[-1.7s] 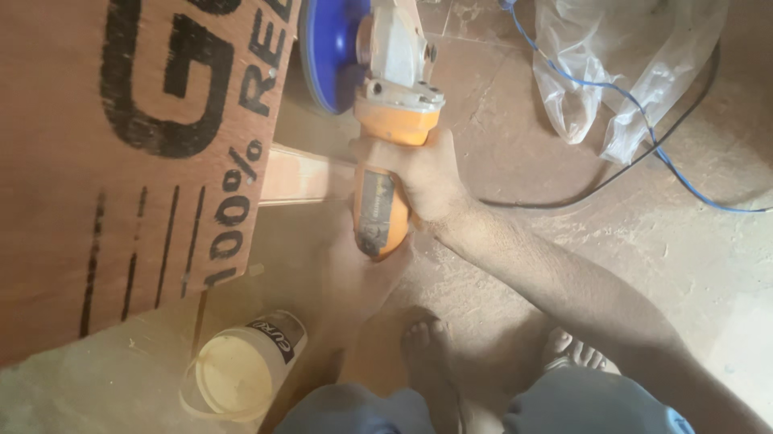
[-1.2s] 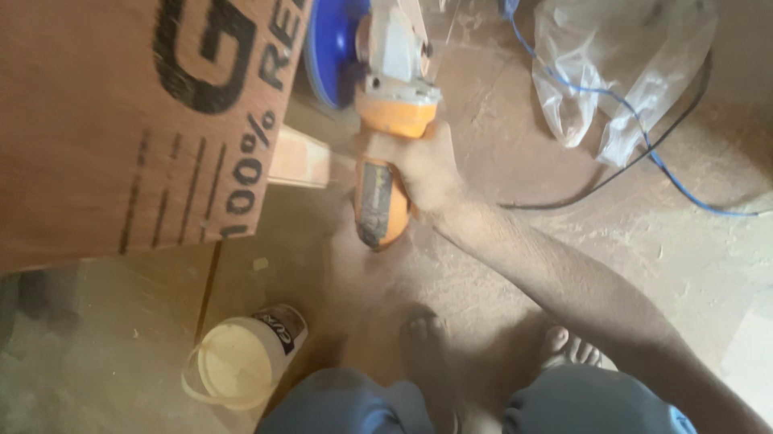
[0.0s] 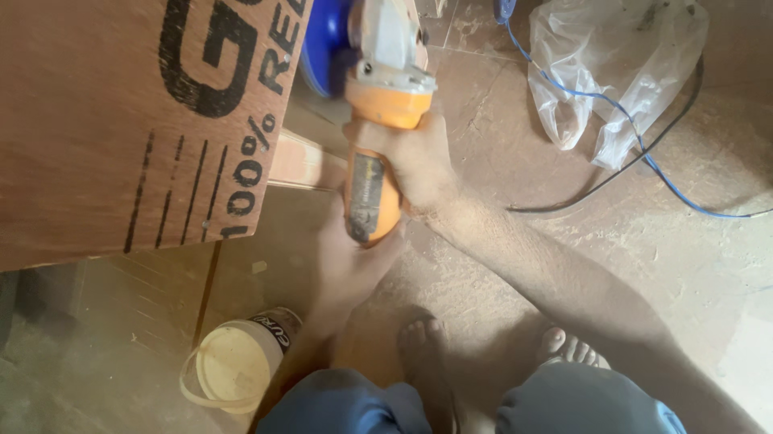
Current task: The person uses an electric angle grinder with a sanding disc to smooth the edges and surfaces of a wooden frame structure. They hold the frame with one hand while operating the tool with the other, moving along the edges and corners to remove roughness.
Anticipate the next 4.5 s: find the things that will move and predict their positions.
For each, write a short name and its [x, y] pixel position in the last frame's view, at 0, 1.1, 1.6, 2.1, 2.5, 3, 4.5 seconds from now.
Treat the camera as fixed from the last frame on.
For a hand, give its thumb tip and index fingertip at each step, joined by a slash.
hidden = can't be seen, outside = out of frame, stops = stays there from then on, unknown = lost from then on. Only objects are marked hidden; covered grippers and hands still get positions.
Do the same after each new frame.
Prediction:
orange angle grinder with blue sanding disc: [386, 118] [399, 137] [407, 141] [399, 122] [400, 108] [397, 118] [423, 151]
left hand: [402, 223]/[372, 180] [404, 230]/[380, 194] [406, 228]/[385, 193] [414, 220]/[391, 184] [412, 218]/[388, 179] [411, 217]/[389, 180] [432, 226]/[412, 202]
right hand: [355, 128]/[358, 111] [375, 147]/[375, 128] [384, 150]/[384, 138] [373, 133]/[372, 122] [370, 122]/[366, 107] [371, 125]/[368, 115] [406, 157]/[403, 147]

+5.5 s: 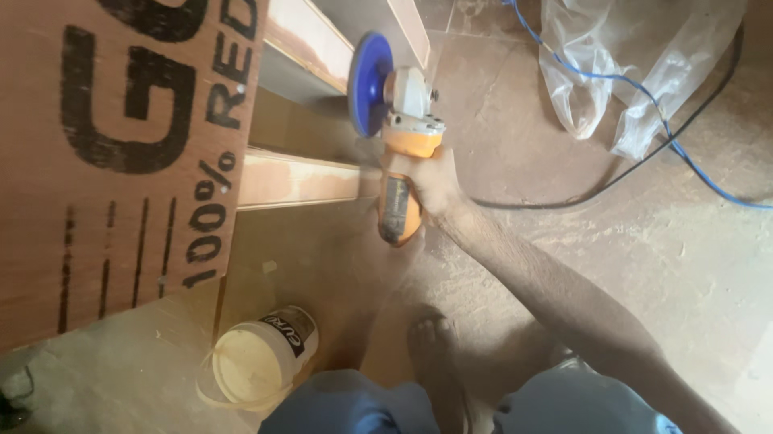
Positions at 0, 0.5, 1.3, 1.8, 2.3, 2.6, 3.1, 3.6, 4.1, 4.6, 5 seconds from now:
orange angle grinder with blue sanding disc: [409, 148] [416, 151] [416, 141] [427, 149] [495, 159] [585, 186] [633, 214] [631, 216] [631, 222] [623, 226] [628, 232]
left hand: [428, 234]/[408, 207] [425, 229]/[404, 202] [425, 225]/[408, 197] [427, 226]/[409, 200] [462, 252]/[447, 230] [426, 226]/[421, 188] [372, 168]/[388, 115] [375, 170]/[384, 118] [343, 138]/[350, 72] [329, 88]/[276, 41] [317, 103]/[273, 48]
right hand: [388, 157]/[389, 140] [397, 161]/[397, 148] [403, 158]/[400, 145] [411, 160]/[409, 146] [476, 175]/[467, 150] [569, 200]/[554, 176] [621, 231]/[598, 205] [619, 233]/[594, 208] [617, 239]/[596, 211] [611, 242]/[595, 208] [615, 244]/[591, 219]

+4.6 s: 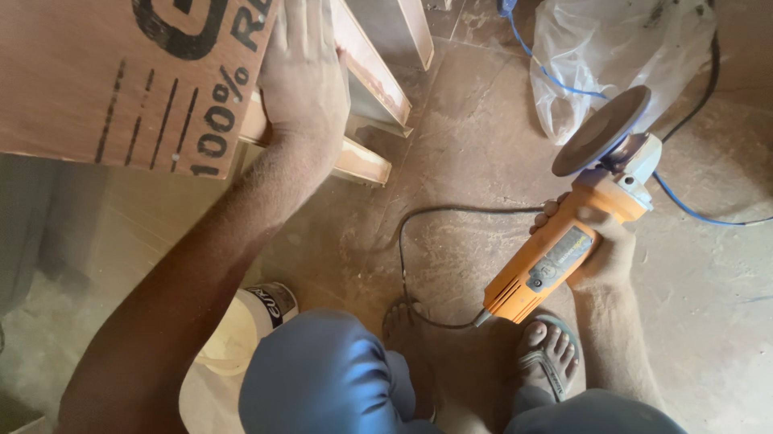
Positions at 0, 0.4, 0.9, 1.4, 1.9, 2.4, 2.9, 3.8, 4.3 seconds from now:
orange angle grinder with blue sanding disc: [597, 205] [601, 213] [596, 217] [589, 219] [579, 204] [448, 127] [405, 102] [382, 92] [386, 91]
left hand: [342, 48]/outside [330, 58]/outside [352, 93]/[345, 3] [362, 102]/[342, 17] [403, 143]/[377, 64] [448, 244]/[424, 193] [404, 221]/[387, 174] [385, 213]/[364, 169] [390, 209]/[372, 168]
right hand: [584, 217]/[573, 190] [588, 222]/[569, 202] [584, 227]/[569, 204] [575, 231]/[569, 213] [557, 220]/[555, 200] [420, 139]/[419, 128] [368, 113]/[367, 103] [349, 99]/[348, 87] [352, 93]/[351, 83]

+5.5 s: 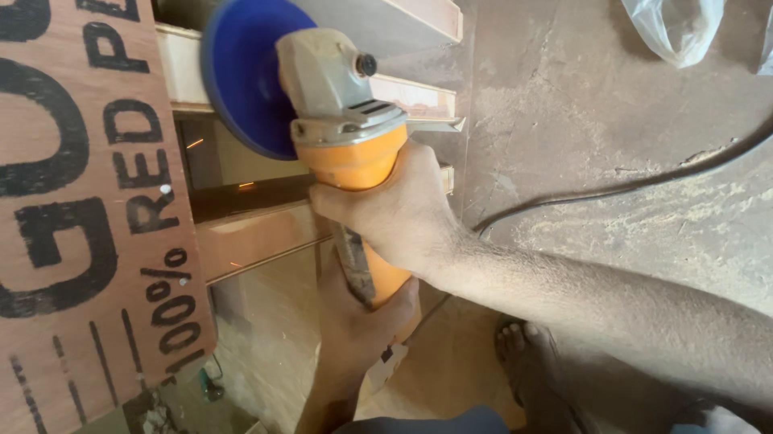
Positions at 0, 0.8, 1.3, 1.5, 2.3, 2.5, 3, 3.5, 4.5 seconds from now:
orange angle grinder with blue sanding disc: [354, 163] [350, 162] [349, 155] [335, 153] [348, 169] [338, 151] [346, 171] [353, 143] [336, 166]
left hand: [407, 279]/[380, 238] [403, 280]/[382, 243] [405, 278]/[386, 239] [397, 282]/[375, 240] [404, 278]/[378, 239] [398, 276]/[373, 236] [398, 286]/[377, 253] [397, 274]/[382, 244] [390, 283]/[372, 252]
right hand: [309, 198]/[320, 172] [310, 196]/[319, 163] [313, 185]/[322, 155] [300, 185]/[307, 153] [309, 198]/[321, 165] [311, 187]/[318, 157] [317, 205]/[318, 182] [319, 177]/[321, 151] [312, 196]/[314, 173]

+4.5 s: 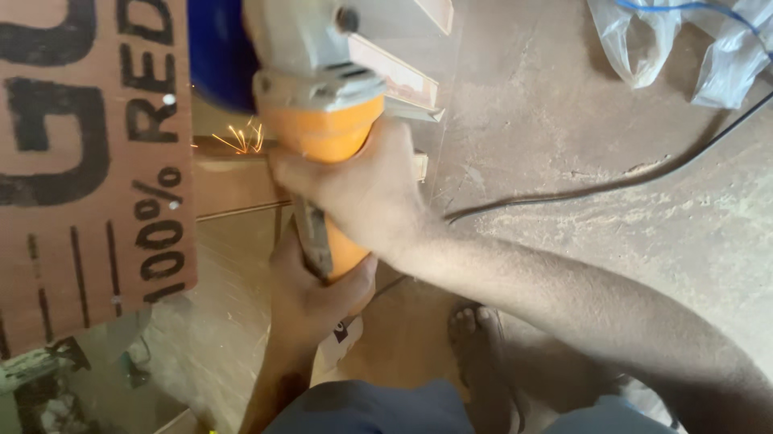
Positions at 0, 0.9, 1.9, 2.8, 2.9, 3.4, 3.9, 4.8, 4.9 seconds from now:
orange angle grinder with blue sanding disc: [322, 135] [377, 130] [404, 129] [423, 121] [423, 132] [424, 129] [448, 131] [650, 150] [662, 151]
left hand: [370, 260]/[353, 228] [414, 235]/[382, 201] [429, 225]/[410, 201] [434, 216]/[423, 191] [436, 218]/[430, 194] [437, 218]/[426, 188] [465, 226]/[443, 206] [386, 124]/[383, 56] [363, 147]/[389, 62]
right hand: [297, 164]/[300, 140] [353, 155]/[356, 131] [386, 150]/[385, 134] [406, 141]/[407, 128] [406, 146]/[406, 129] [407, 139]/[411, 117] [433, 152]/[433, 129] [619, 168]/[615, 137] [625, 173]/[622, 137]

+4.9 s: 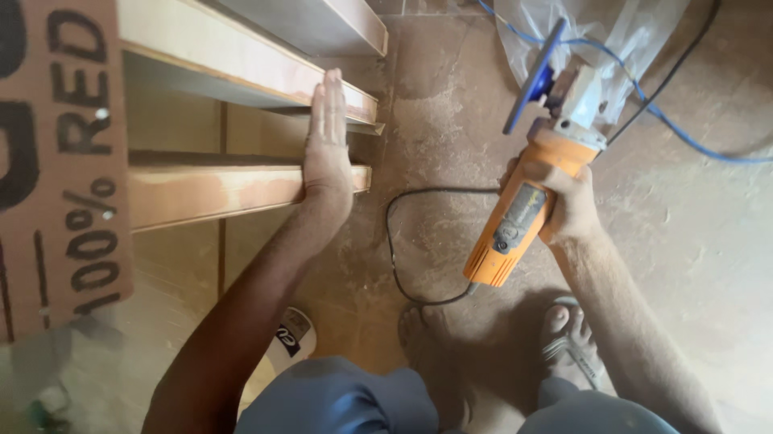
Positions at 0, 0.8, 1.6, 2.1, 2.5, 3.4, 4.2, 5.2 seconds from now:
orange angle grinder with blue sanding disc: [556, 156] [524, 152] [473, 153] [476, 153] [559, 151] [563, 161] [565, 166] [412, 128]
left hand: [315, 162]/[338, 86] [458, 234]/[452, 196] [468, 249]/[451, 218] [453, 233]/[459, 210] [387, 133]/[385, 105] [357, 167]/[373, 117] [378, 173]/[381, 135] [429, 206]/[413, 187]
right hand: [531, 173]/[527, 147] [507, 167]/[502, 144] [462, 166]/[457, 149] [460, 175]/[454, 152] [541, 169]/[530, 144] [547, 179]/[533, 150] [546, 184]/[531, 158] [402, 144]/[399, 135]

